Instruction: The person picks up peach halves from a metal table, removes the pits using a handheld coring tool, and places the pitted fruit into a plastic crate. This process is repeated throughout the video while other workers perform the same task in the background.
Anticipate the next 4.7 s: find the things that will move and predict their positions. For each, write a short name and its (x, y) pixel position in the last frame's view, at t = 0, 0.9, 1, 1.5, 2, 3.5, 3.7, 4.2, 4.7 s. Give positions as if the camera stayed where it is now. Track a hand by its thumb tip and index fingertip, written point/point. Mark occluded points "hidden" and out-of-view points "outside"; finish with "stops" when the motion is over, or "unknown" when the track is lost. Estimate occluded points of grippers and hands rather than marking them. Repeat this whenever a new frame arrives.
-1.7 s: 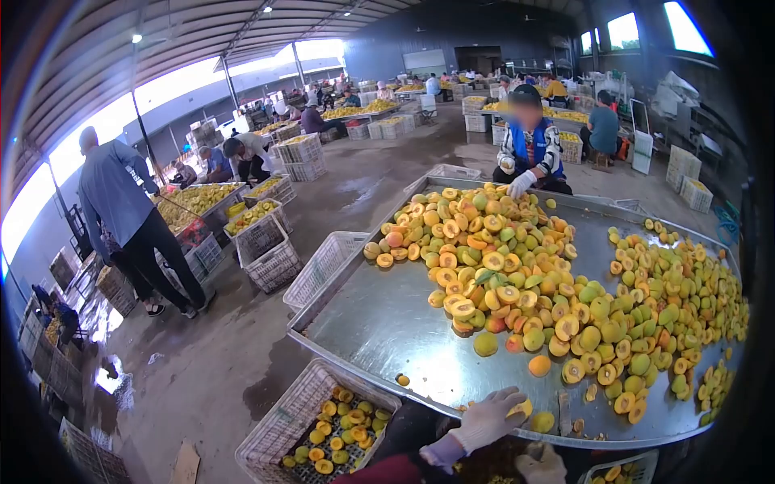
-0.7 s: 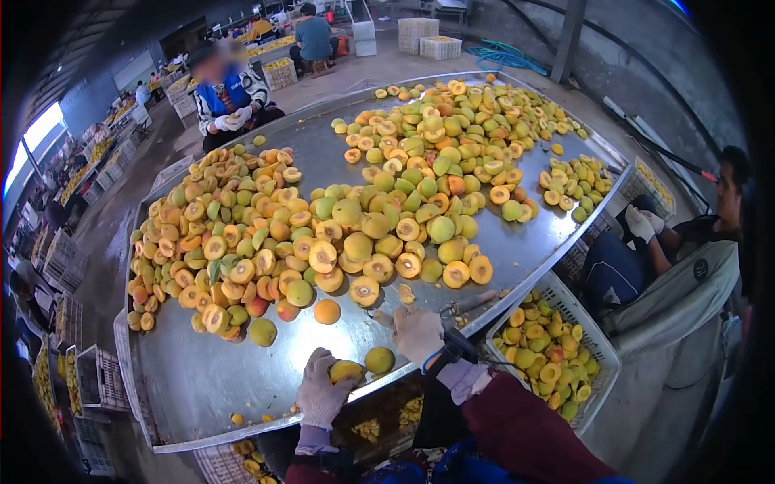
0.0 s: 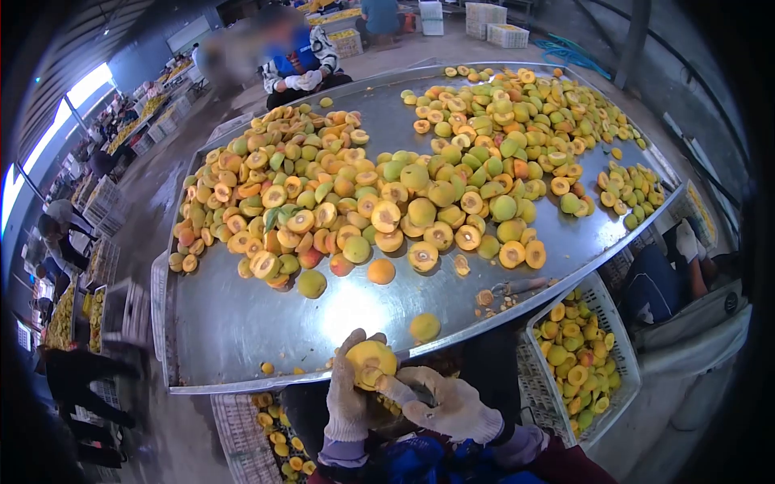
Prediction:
yellow peach half: (371, 363) (375, 402) (377, 400) (364, 385) (366, 376) (408, 428) (368, 398) (351, 404) (355, 413)
pitting tool with wrapped handle: (395, 388) (394, 415) (394, 410) (406, 311) (394, 316) stops
metal loop coring tool: (526, 287) (526, 287) (526, 287) (526, 287) hidden (419, 367) (423, 386) (397, 419) (387, 427)
left hand: (340, 359)/(359, 334) (341, 400)/(353, 371) (344, 390)/(360, 367) (331, 368)/(353, 356) (335, 360)/(355, 350) (401, 410)/(410, 396) (339, 393)/(363, 365) (354, 408)/(349, 378) (329, 418)/(345, 379)
right hand: (405, 408)/(404, 373) (385, 436)/(394, 421) (387, 431)/(394, 427) (410, 325)/(428, 316) (505, 295)/(509, 283) (412, 381)/(413, 362) (415, 407)/(416, 386) (391, 441)/(404, 414) (384, 445)/(400, 421)

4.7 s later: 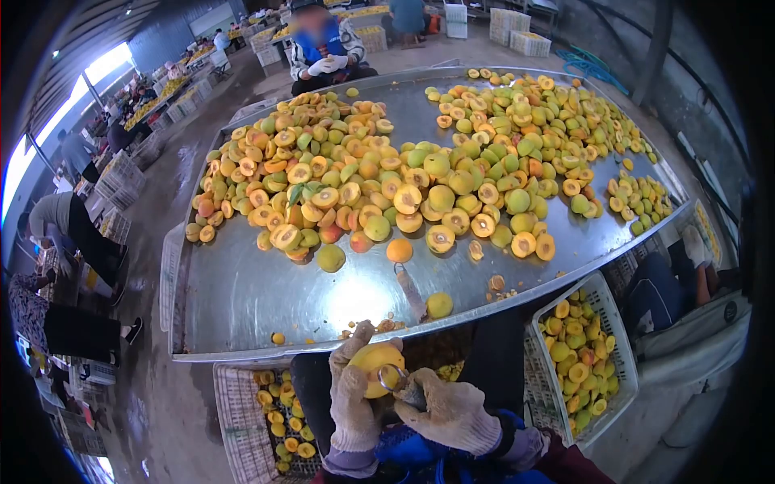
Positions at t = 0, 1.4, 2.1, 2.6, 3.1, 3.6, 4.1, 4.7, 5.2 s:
yellow peach half: (375, 369) (397, 386) (395, 384) (397, 382) (396, 371) (399, 376) (372, 364) (365, 371) (370, 375)
metal loop coring tool: (404, 387) (418, 398) (417, 391) (420, 391) (418, 383) (421, 384) (422, 367) (390, 390) (397, 398)
left hand: (352, 369)/(366, 338) (373, 367)/(404, 349) (359, 351)/(409, 346) (391, 338)/(420, 354) (367, 352)/(404, 335) (396, 348)/(415, 346) (374, 370)/(375, 333) (333, 372)/(353, 335) (352, 384)/(348, 343)
right hand: (397, 410)/(415, 386) (409, 416)/(422, 395) (408, 410)/(424, 386) (408, 414)/(421, 389) (406, 404)/(425, 379) (406, 408)/(419, 384) (403, 392)/(420, 371) (380, 410)/(401, 387) (381, 418)/(390, 398)

